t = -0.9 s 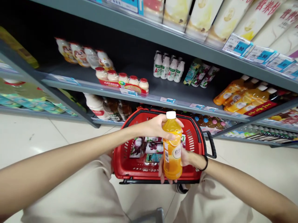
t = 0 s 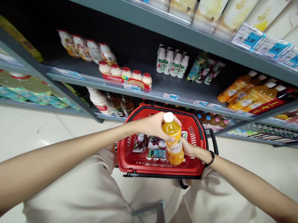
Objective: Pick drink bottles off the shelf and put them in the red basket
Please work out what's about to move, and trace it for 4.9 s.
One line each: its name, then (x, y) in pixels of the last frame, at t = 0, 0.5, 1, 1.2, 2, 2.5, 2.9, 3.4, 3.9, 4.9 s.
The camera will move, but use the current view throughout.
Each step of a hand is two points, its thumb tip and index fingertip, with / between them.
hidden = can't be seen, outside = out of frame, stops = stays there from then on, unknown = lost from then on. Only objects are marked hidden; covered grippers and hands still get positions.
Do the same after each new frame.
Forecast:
left hand: (173, 144)/(181, 128) (173, 143)/(182, 128) (172, 144)/(181, 128) (172, 145)/(180, 129) (173, 144)/(180, 129) (175, 142)/(182, 128) (174, 143)/(180, 127) (173, 143)/(179, 128) (173, 142)/(180, 128) (172, 134)/(177, 123)
right hand: (171, 137)/(167, 145) (171, 137)/(167, 145) (170, 137)/(167, 142) (170, 138)/(168, 143) (169, 135)/(166, 141) (172, 137)/(169, 143) (171, 138)/(169, 143) (171, 138)/(169, 143) (170, 137)/(166, 142) (171, 130)/(164, 140)

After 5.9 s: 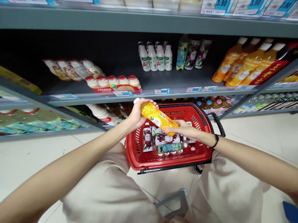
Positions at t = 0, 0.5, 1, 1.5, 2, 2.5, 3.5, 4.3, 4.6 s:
orange juice bottle with white cap: (158, 118) (158, 122) (159, 123) (159, 124) (157, 123) (157, 126) stops
left hand: (150, 100)/(152, 102) (150, 101)/(151, 103) (154, 102)/(156, 104) (149, 101)/(152, 104) (149, 102)/(155, 104) (148, 101)/(153, 105) (146, 102)/(152, 105) (141, 99)/(146, 101) (141, 99)/(147, 101)

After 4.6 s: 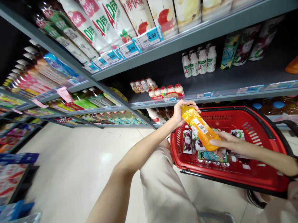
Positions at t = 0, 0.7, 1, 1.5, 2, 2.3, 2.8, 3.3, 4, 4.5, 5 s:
orange juice bottle with white cap: (201, 128) (199, 128) (201, 129) (202, 129) (202, 131) (202, 132) (207, 134) (208, 137) stops
left hand: (187, 103)/(193, 105) (188, 103)/(195, 107) (191, 104)/(198, 108) (194, 106)/(202, 110) (190, 105)/(199, 107) (197, 109)/(206, 112) (215, 127)/(222, 131) (219, 131)/(226, 135) (217, 131)/(225, 136) stops
right hand: (207, 142)/(205, 141) (204, 147)/(203, 139) (204, 149)/(204, 140) (206, 151)/(210, 136) (207, 153)/(205, 142) (207, 151)/(204, 139) (210, 154)/(208, 145) (210, 155)/(209, 149) (208, 157)/(208, 151) (208, 158)/(211, 152) (208, 160)/(211, 153)

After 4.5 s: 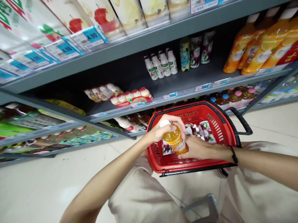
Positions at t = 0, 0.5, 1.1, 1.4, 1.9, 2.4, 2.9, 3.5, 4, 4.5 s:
orange juice bottle with white cap: (175, 138) (175, 138) (175, 137) (173, 125) (177, 115) (185, 134) (192, 150) (191, 151) stops
left hand: (177, 131)/(186, 133) (178, 131)/(185, 134) (179, 128)/(186, 132) (178, 115)/(178, 105) (182, 108)/(177, 105) (189, 141)/(190, 124) (191, 158)/(194, 146) (190, 157)/(191, 149) (191, 158)/(191, 150) (190, 155)/(188, 152)
right hand: (180, 155)/(182, 149) (180, 157)/(183, 150) (180, 157)/(182, 148) (177, 145)/(181, 133) (179, 134)/(182, 126) (203, 132)/(211, 131) (210, 134)/(218, 134) (209, 135)/(218, 135) (207, 133)/(217, 134) (206, 132)/(216, 133)

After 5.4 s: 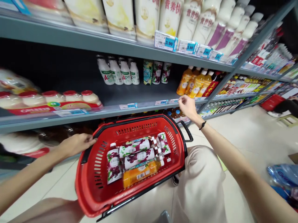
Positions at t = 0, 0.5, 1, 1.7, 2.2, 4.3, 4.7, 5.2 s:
orange juice bottle with white cap: (197, 85) (197, 85) (196, 86) (158, 132) (152, 147) (146, 152) (150, 151) (149, 151)
left hand: (97, 138)/(87, 146) (99, 136)/(88, 145) (98, 137)/(89, 144) (100, 136)/(90, 141) (115, 133)/(105, 140) (140, 133)/(137, 137) stops
right hand: (182, 99)/(181, 99) (197, 78)/(207, 75) (196, 82)/(203, 78) (156, 126)/(161, 117) (143, 152)/(150, 135) unknown

